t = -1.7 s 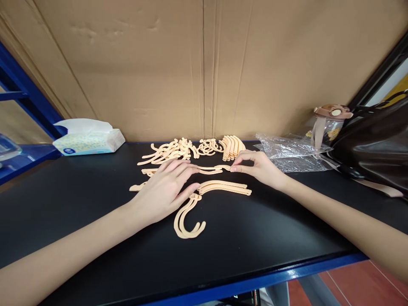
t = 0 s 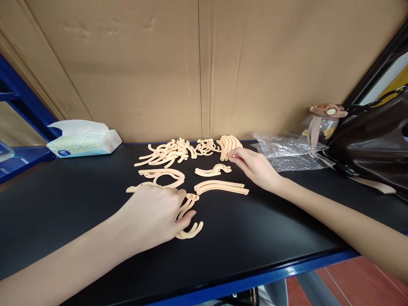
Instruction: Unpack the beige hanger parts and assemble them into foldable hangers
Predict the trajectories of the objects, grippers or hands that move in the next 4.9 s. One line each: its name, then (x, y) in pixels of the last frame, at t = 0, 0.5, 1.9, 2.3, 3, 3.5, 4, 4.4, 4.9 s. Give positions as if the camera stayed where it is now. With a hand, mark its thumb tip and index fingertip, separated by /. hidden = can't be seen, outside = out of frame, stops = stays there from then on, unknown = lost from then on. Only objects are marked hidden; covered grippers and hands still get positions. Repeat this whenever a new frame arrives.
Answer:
beige hanger hook: (184, 212) (198, 221) (195, 229) (196, 229) (204, 213) (223, 161) (234, 164) (231, 163) (229, 166)
beige hanger hook: (182, 235) (182, 235) (205, 135) hidden hidden hidden hidden hidden hidden
long curved beige hanger arm: (222, 187) (222, 187) (222, 187) (222, 187) (222, 187) (222, 187) (219, 187) (223, 193) (207, 234)
left hand: (191, 209)/(170, 213) (206, 205)/(188, 220) (206, 204)/(206, 219) (207, 206)/(206, 219) (210, 203)/(193, 220) (199, 196)/(199, 195) (197, 194)/(200, 188) (195, 193)/(197, 194) (198, 195)/(202, 201)
right hand: (234, 158)/(230, 160) (217, 208)/(211, 192) (205, 129)/(205, 130) (202, 139)/(199, 141) (220, 203)/(222, 204) (221, 177)/(229, 184) (220, 176)/(223, 182) (220, 177)/(220, 180) (218, 181)/(218, 185)

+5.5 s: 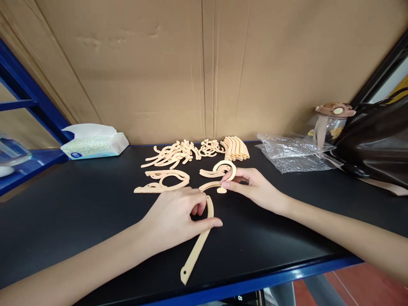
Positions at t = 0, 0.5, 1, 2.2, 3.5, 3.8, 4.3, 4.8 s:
long curved beige hanger arm: (201, 241) (201, 222) (204, 208) (209, 204) (211, 204) (208, 203) (205, 203) (204, 206)
left hand: (219, 219)/(197, 217) (204, 220)/(200, 221) (206, 209)/(202, 210) (210, 207)/(204, 212) (211, 208)/(211, 205) (210, 206)/(220, 189) (207, 206)/(216, 196) (203, 210)/(213, 202)
right hand: (222, 185)/(222, 187) (224, 187)/(222, 171) (223, 187)/(221, 166) (227, 191)/(216, 162) (225, 190)/(217, 160) stops

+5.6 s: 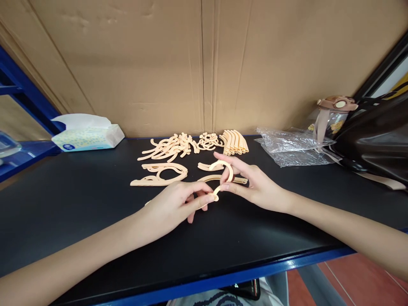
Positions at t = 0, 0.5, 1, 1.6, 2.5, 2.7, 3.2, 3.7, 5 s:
beige hanger hook: (229, 171) (212, 166) (204, 162) (206, 163) (208, 161) (208, 161) (209, 164) stops
long curved beige hanger arm: (191, 202) (179, 208) (176, 205) (177, 207) (177, 208) (179, 206) (177, 211) (178, 210) (181, 206)
long curved beige hanger arm: (219, 178) (222, 178) (222, 178) (225, 188) (226, 193) stops
left hand: (216, 199)/(215, 199) (209, 185)/(203, 195) (205, 179)/(206, 181) (206, 175)/(213, 180) (213, 186)/(208, 193) (211, 185)/(212, 194) (209, 183)/(215, 187) (209, 185)/(215, 186) (210, 186)/(210, 201)
right hand: (224, 186)/(213, 154) (227, 171)/(217, 166) (228, 176)/(217, 176) (218, 191)/(231, 194) (218, 197)/(229, 196) (217, 199)/(231, 200) (216, 197)/(231, 195) (217, 197)/(232, 195) (213, 198)/(228, 198)

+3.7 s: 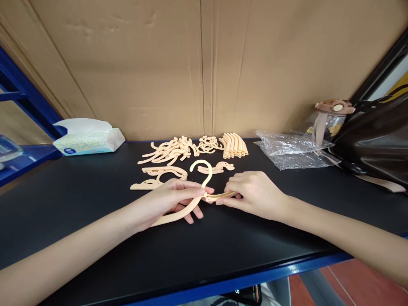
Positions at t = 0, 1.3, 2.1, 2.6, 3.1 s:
beige hanger hook: (210, 169) (210, 170) (221, 177) (220, 179) (217, 182)
long curved beige hanger arm: (178, 215) (181, 211) (178, 206) (181, 207) (205, 221)
long curved beige hanger arm: (228, 195) (226, 196) (233, 197) (228, 177) (220, 178)
left hand: (209, 189)/(215, 190) (210, 191)/(210, 205) (208, 207)/(194, 216) (212, 207)/(210, 207) (212, 221)/(223, 208)
right hand: (217, 202)/(232, 200) (213, 202)/(228, 202) (217, 208)/(232, 199) (222, 188)/(223, 181) (226, 191)/(225, 192)

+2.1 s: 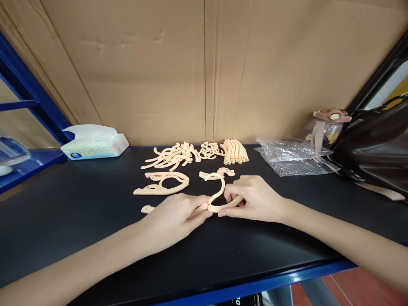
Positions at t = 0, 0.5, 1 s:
long curved beige hanger arm: (182, 211) (185, 212) (208, 226)
long curved beige hanger arm: (235, 202) (230, 183) (222, 184)
left hand: (211, 212)/(196, 221) (215, 212)/(212, 212) (215, 226)/(225, 214)
right hand: (219, 213)/(234, 204) (224, 194)/(224, 187) (227, 197)/(227, 198)

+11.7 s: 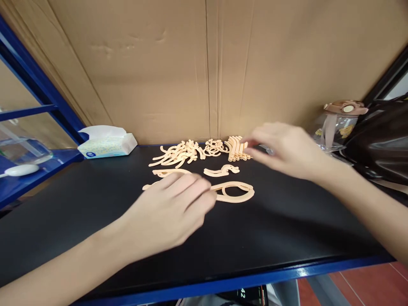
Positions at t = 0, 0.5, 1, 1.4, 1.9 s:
left hand: (205, 201)/(209, 199) (205, 180)/(210, 177) (213, 195)/(216, 189) (213, 200)/(217, 198) (215, 202)/(213, 204)
right hand: (250, 149)/(246, 146) (240, 168)/(236, 165) (234, 172)/(233, 168) (230, 186)/(228, 182) (234, 172)/(238, 173)

